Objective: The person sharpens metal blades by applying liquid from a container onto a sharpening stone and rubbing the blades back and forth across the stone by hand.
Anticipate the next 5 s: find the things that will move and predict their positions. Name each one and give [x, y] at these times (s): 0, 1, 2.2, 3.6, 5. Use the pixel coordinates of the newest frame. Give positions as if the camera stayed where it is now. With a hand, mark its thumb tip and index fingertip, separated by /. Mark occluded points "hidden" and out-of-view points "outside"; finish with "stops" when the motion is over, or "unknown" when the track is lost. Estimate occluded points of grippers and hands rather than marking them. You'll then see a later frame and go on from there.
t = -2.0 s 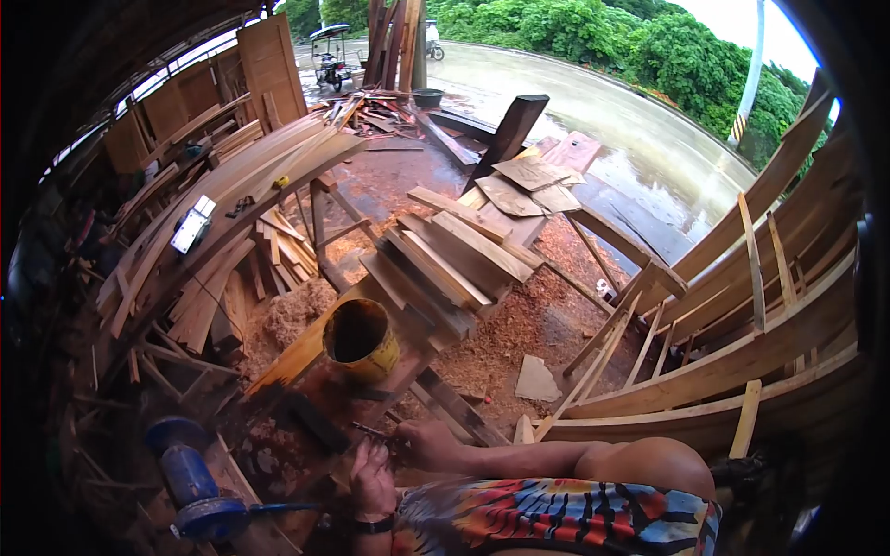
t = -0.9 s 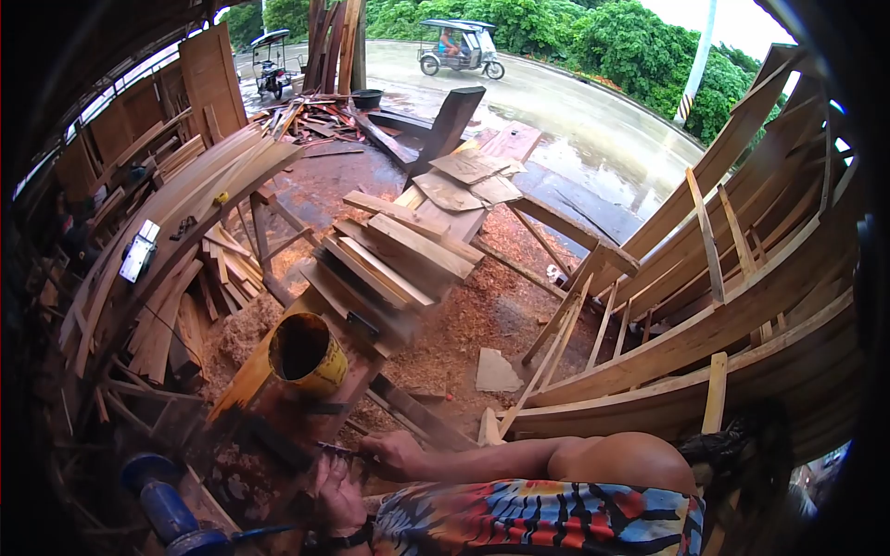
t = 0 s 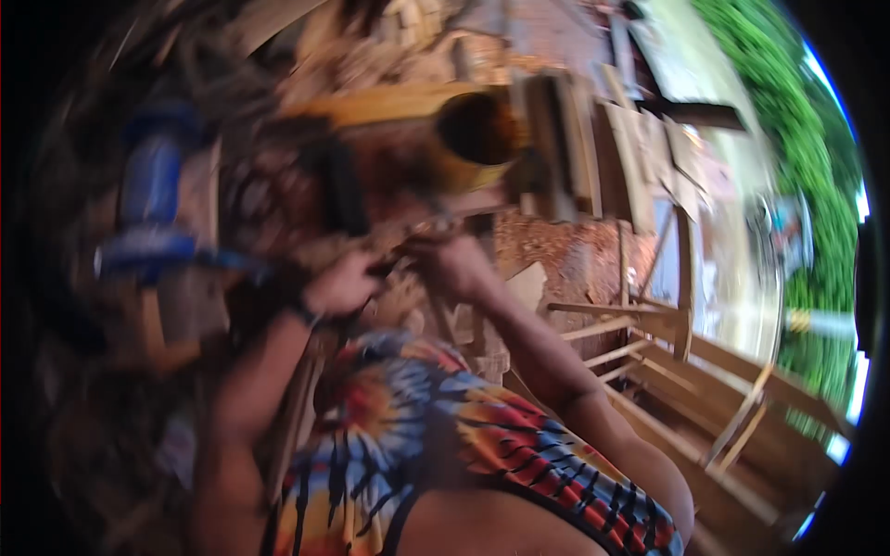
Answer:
slotted steel plane blade: [391, 259] [364, 215] [350, 183] [347, 193] [348, 195]
left hand: [386, 287]/[393, 274] [345, 207]/[349, 195] [330, 173]/[333, 164] [327, 180]/[329, 172] [329, 181]/[332, 173]
right hand: [416, 270]/[398, 250] [392, 227]/[395, 229] [366, 197]/[374, 195] [362, 204]/[370, 204] [362, 210]/[371, 210]

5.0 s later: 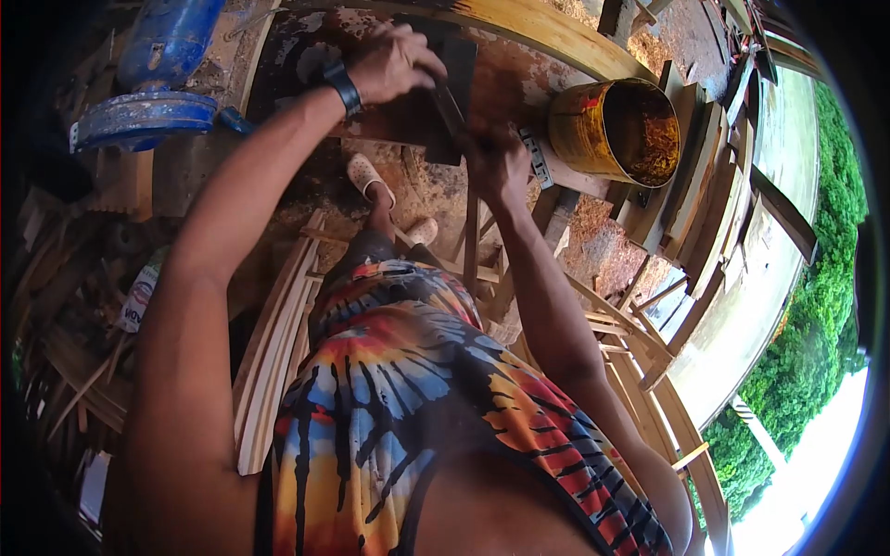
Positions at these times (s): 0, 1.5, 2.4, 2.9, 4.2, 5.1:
slotted steel plane blade: [449, 110] [462, 165] [499, 241] [476, 180] [459, 185] [451, 125]
left hand: [430, 80]/[437, 71] [444, 136]/[452, 127] [473, 228]/[513, 212] [470, 205]/[475, 199] [412, 120]/[419, 109] [394, 121]/[434, 105]
right hand: [461, 138]/[471, 140] [476, 194]/[481, 201] [508, 263]/[508, 266] [475, 236]/[473, 216] [477, 219]/[470, 210] [459, 145]/[478, 141]

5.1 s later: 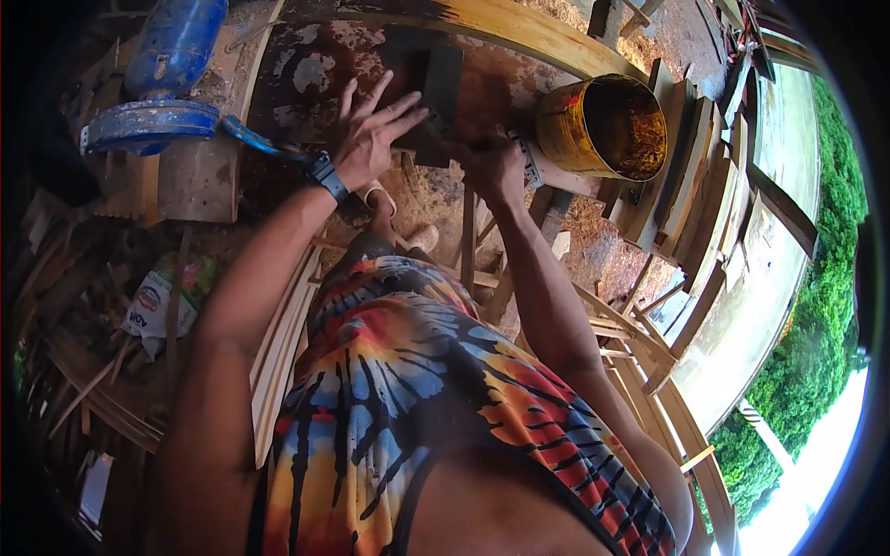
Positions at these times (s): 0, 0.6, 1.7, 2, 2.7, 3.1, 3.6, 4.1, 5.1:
slotted steel plane blade: [439, 129] [434, 116] [424, 111] [424, 118] [524, 244] [546, 300] [537, 303] [492, 271] [304, 155]
left hand: [384, 127]/[423, 110] [375, 121]/[416, 94] [369, 122]/[404, 91] [375, 137]/[406, 100] [497, 254]/[499, 182] [558, 321]/[556, 307] [550, 315]/[544, 306] [510, 259]/[504, 262] [304, 138]/[311, 129]
right hand: [447, 148]/[467, 144] [443, 133]/[461, 144] [436, 129]/[457, 138] [441, 136]/[461, 146] [541, 267]/[533, 276] [561, 311]/[524, 308] [541, 328]/[527, 325] [500, 307]/[493, 303] [544, 167]/[537, 172]

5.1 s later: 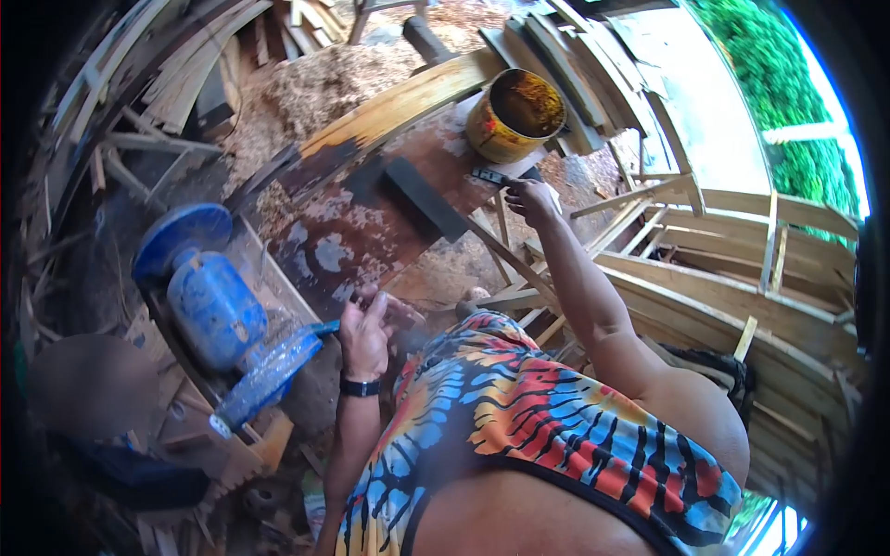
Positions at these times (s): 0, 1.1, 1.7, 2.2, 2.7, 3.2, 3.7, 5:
slotted steel plane blade: [389, 306] [362, 325] [383, 296] [371, 309] [382, 307] [404, 313] [391, 304] [341, 321]
short slotted metal blade: [491, 177] [406, 294] hidden hidden hidden [426, 285] [408, 261] hidden
left hand: [381, 297]/[377, 289] [370, 310]/[368, 300] [398, 291]/[402, 294] [386, 302]/[388, 294] [404, 307]/[384, 292] [426, 319]/[416, 299] [420, 312]/[396, 294] [363, 317]/[354, 317]
right hand: [507, 178]/[506, 184] [396, 255]/[393, 266] [443, 257]/[441, 271] [421, 262]/[426, 272] [406, 283]/[409, 284] [421, 292]/[412, 276] [402, 284]/[386, 267] [385, 304]/[360, 304]

